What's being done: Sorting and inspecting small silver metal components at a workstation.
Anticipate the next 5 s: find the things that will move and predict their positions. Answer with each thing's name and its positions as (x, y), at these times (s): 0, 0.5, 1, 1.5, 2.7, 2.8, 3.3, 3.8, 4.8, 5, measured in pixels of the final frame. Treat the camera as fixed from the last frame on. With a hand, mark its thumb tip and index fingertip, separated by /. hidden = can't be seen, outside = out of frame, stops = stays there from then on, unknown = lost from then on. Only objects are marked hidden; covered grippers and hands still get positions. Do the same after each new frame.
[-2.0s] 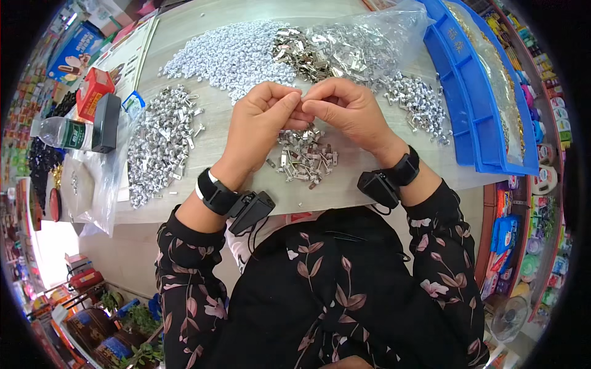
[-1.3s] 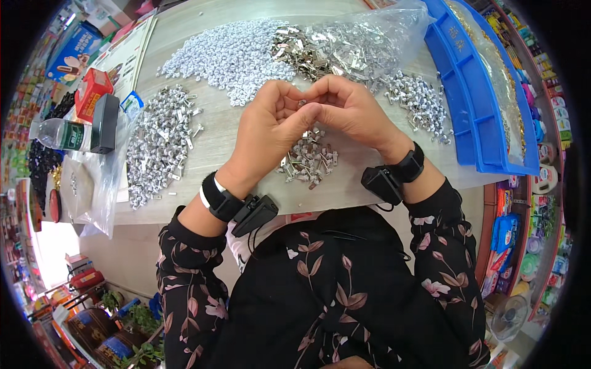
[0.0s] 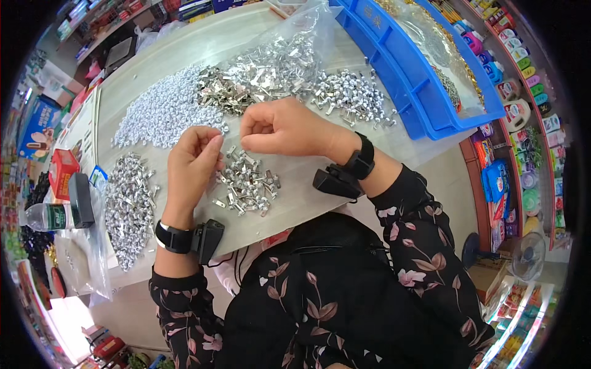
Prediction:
small silver metal clip: (240, 131) (224, 144) (232, 135) (232, 138) hidden hidden hidden hidden hidden hidden
small silver metal clip: hidden hidden hidden hidden (258, 127) (258, 127) (233, 140) (231, 140) (235, 131) (235, 130)
left hand: (219, 141)/(216, 136) (212, 136)/(219, 132) (222, 134)/(225, 131) (238, 139)/(234, 135) (221, 138)/(217, 133) (219, 136)/(215, 132) (221, 126)/(229, 128) (218, 124)/(225, 128) (222, 128)/(226, 127) (221, 128)/(228, 127)
right hand: (250, 144)/(250, 141) (237, 149)/(231, 145) (244, 140)/(238, 135) (243, 141)/(239, 138) (268, 133)/(267, 125) (267, 134)/(266, 126) (248, 146)/(241, 141) (248, 148)/(241, 143) (245, 137)/(241, 134) (248, 134)/(242, 131)

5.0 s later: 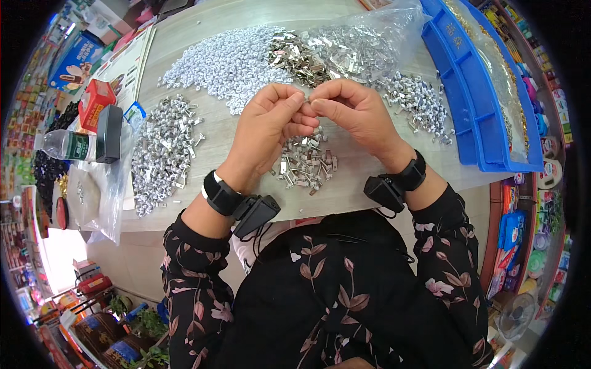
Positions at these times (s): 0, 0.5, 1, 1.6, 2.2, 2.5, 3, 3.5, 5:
small silver metal clip: hidden hidden hidden hidden (331, 99) (327, 96) (324, 99) (310, 90) (305, 104)
left hand: (295, 94)/(301, 95) (300, 97)/(303, 97) (317, 115)/(306, 107) (293, 99)/(295, 89) (287, 108)/(288, 100) (285, 110)/(284, 103) (285, 109)/(284, 103) (278, 91)/(276, 93) (317, 113)/(305, 99)
right hand: (321, 108)/(315, 103) (321, 110)/(313, 101) (316, 116)/(311, 110) (316, 126)/(309, 119) (334, 106)/(330, 95) (328, 104)/(327, 95) (321, 105)/(319, 97) (321, 102)/(315, 96) (317, 109)/(311, 103)

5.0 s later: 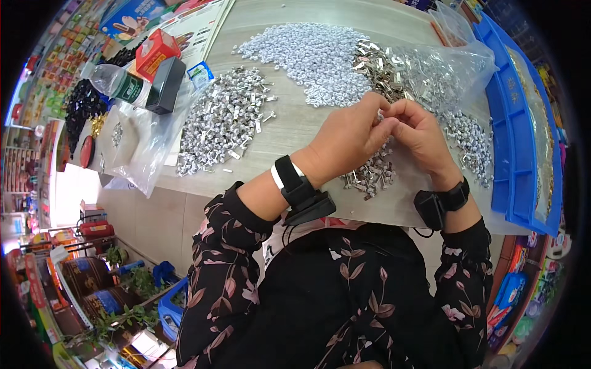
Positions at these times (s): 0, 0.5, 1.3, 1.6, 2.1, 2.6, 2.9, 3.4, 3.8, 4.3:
small silver metal clip: (380, 115) (389, 103) (374, 108) (370, 109) (374, 113) hidden hidden hidden hidden hidden
left hand: (391, 127)/(383, 110) (383, 106)/(384, 103) (363, 101)/(368, 102) (362, 102)/(365, 100) (374, 117)/(374, 105) (376, 115)/(374, 106) (349, 91)/(349, 84) (362, 110)/(363, 103) (351, 110)/(349, 109) (358, 105)/(358, 100)
right hand: (389, 123)/(384, 116) (397, 107)/(391, 107) (386, 123)/(382, 118) (377, 122)/(376, 117) (378, 124)/(376, 117) (376, 122)/(373, 116) (442, 130)/(443, 130) (416, 133)/(417, 123) (397, 122)/(404, 118) (407, 100)/(403, 97)

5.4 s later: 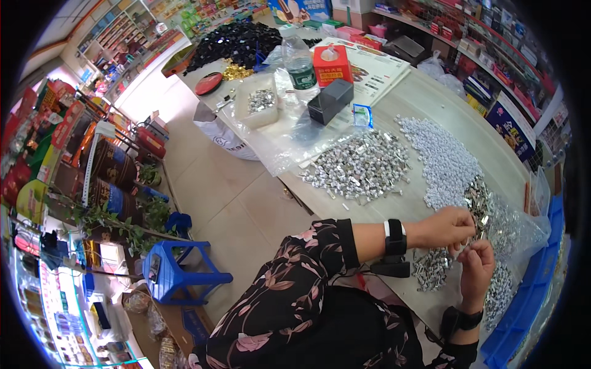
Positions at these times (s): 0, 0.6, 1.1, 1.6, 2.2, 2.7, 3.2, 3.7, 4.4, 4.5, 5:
left hand: (472, 233)/(469, 236) (471, 232)/(468, 235) (469, 240)/(467, 233) (466, 239)/(465, 230) (448, 229)/(449, 220) (447, 226)/(447, 221) (446, 225)/(447, 221) (462, 225)/(463, 222) (468, 231)/(465, 230) (468, 231)/(466, 230) (472, 230)/(469, 233)
right hand: (471, 252)/(473, 248) (474, 249)/(475, 249) (470, 245)/(471, 244) (462, 252)/(466, 249) (453, 258)/(456, 258) (469, 248)/(472, 245) (470, 251)/(473, 249) (467, 249)/(471, 245) (467, 246)/(469, 239) (468, 245)/(471, 240) (473, 246)/(472, 245)

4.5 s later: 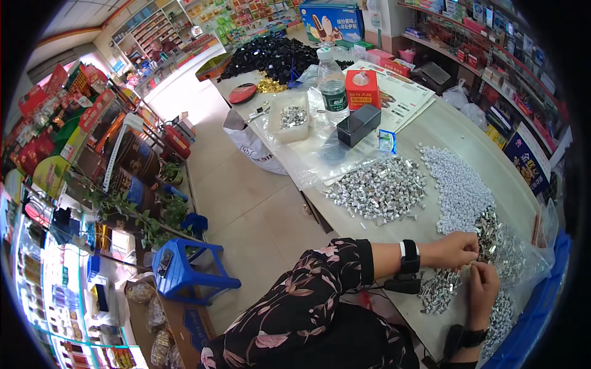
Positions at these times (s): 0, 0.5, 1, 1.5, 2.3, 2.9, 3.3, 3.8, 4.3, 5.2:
small silver metal clip: hidden hidden hidden hidden hidden (474, 271) (471, 271) (469, 271) (469, 267) (471, 259)
left hand: (475, 256)/(472, 256) (478, 256)/(476, 259) (476, 256)/(474, 256) (474, 268)/(474, 257) (473, 262)/(470, 254) (458, 249)/(459, 243) (455, 247)/(458, 242) (455, 247)/(457, 244) (463, 245)/(464, 241) (473, 249)/(475, 251)

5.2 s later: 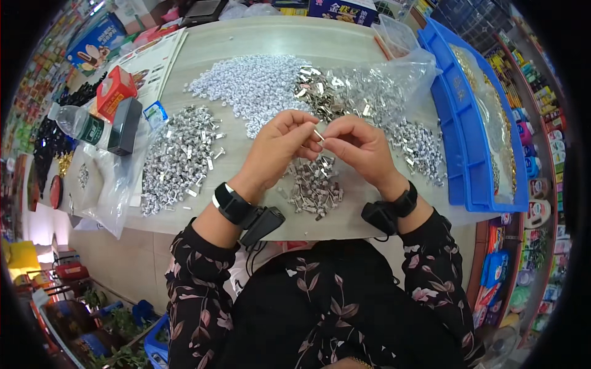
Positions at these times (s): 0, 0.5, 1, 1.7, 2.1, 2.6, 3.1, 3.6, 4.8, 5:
small silver metal clip: hidden hidden hidden hidden hidden hidden hidden (334, 142) (321, 136) (319, 131)
left hand: (311, 124)/(317, 124) (310, 128)/(314, 128) (305, 124)/(309, 124) (322, 127)/(320, 129) (328, 126)/(330, 129) (313, 132)/(314, 132) (288, 123)/(288, 119) (301, 138)/(300, 134) (310, 127)/(317, 129) (311, 124)/(316, 125)
right hand: (331, 148)/(328, 139) (328, 147)/(325, 138) (329, 139)/(326, 133) (338, 133)/(336, 134) (342, 136)/(340, 139) (325, 143)/(322, 139) (329, 153)/(327, 151) (337, 147)/(337, 139) (332, 142)/(327, 138) (331, 139)/(326, 135)

